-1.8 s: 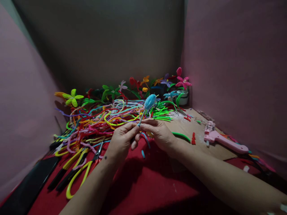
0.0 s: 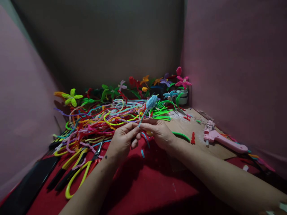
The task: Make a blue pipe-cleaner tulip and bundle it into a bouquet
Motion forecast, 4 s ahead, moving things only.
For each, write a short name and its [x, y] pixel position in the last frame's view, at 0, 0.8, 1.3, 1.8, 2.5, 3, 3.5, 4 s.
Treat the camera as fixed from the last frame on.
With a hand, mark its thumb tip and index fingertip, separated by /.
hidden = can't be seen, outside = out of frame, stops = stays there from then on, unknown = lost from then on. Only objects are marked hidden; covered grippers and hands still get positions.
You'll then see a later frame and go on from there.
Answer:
blue pipe-cleaner tulip: [150, 105] [153, 108] [151, 105] [151, 105] [151, 104] [137, 114] [132, 115] [130, 120]
roll of clear tape: [150, 133] [150, 134] [149, 135] [146, 135] [148, 134] [145, 145] [143, 147] [142, 154]
left hand: [141, 127]/[141, 130] [141, 131]/[141, 130] [141, 127]/[140, 131] [140, 129]/[142, 132] [140, 127]/[141, 134] [139, 131]/[135, 136] [138, 134]/[137, 136] [136, 136]/[133, 143]
right hand: [141, 126]/[139, 124] [142, 125]/[142, 126] [140, 126]/[139, 126] [141, 128]/[136, 124] [140, 127]/[140, 129] [134, 142]/[131, 140] [134, 143]/[132, 146] [135, 147]/[129, 152]

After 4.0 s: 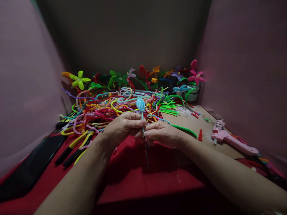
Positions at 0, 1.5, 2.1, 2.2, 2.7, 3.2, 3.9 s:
blue pipe-cleaner tulip: [141, 107] [139, 104] [141, 108] [141, 108] [170, 84] [191, 75] [203, 65]
green pipe-cleaner leaf: [184, 130] [184, 130] [184, 130] [184, 130] [175, 127] [167, 125] hidden
roll of clear tape: [151, 142] [152, 140] [150, 144] [150, 144] [162, 116] [178, 105] [183, 104]
left hand: [146, 124]/[142, 130] [149, 121]/[146, 124] [146, 124]/[150, 123] [146, 124]/[150, 122] [143, 116]/[143, 115] [157, 125]/[159, 124] unknown
right hand: [144, 135]/[137, 138] [146, 130]/[139, 136] [145, 135]/[138, 138] [145, 135]/[138, 138] [160, 110]/[153, 110] [179, 96]/[173, 95] [184, 96]/[177, 98]

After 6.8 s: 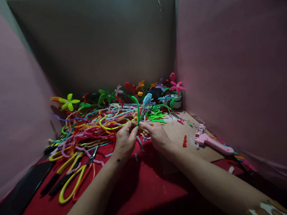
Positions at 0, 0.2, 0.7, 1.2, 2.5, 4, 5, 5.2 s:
blue pipe-cleaner tulip: [147, 102] [146, 101] [145, 102] [147, 102] [144, 97] [144, 96] [149, 100] [144, 95]
green pipe-cleaner leaf: [138, 107] [137, 106] [137, 109] [140, 110] [141, 113] [146, 108] [146, 112] [141, 109]
right hand: [140, 124]/[142, 131] [140, 122]/[139, 130] [141, 125]/[138, 132] [140, 127]/[144, 133] [141, 127]/[137, 126] [140, 127]/[136, 124] [137, 127]/[137, 127] [138, 128]/[136, 124]

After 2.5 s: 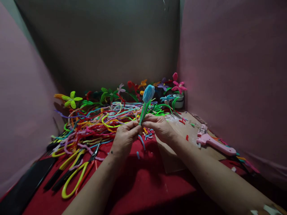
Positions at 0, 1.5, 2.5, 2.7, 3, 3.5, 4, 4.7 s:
blue pipe-cleaner tulip: [148, 96] [148, 95] [152, 99] [148, 93] [151, 96] [153, 99] stops
green pipe-cleaner leaf: [144, 112] [149, 107] [149, 111] [144, 107] [144, 108] [141, 104] [143, 106] [147, 111]

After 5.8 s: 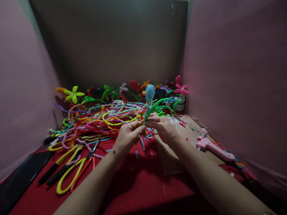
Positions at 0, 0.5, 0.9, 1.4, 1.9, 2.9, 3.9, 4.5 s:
blue pipe-cleaner tulip: [150, 95] [153, 93] [157, 98] [154, 100] [157, 97] [150, 93] [154, 100] [155, 96]
green pipe-cleaner leaf: [154, 107] [149, 108] [147, 104] [144, 106] [148, 109] [151, 107] [155, 112] [148, 105]
left hand: [146, 127]/[147, 130] [145, 126]/[144, 131] [146, 129]/[147, 130] [145, 127]/[145, 131] [146, 130]/[145, 134] [146, 127]/[141, 135] [143, 130]/[144, 130] [145, 128]/[144, 133]

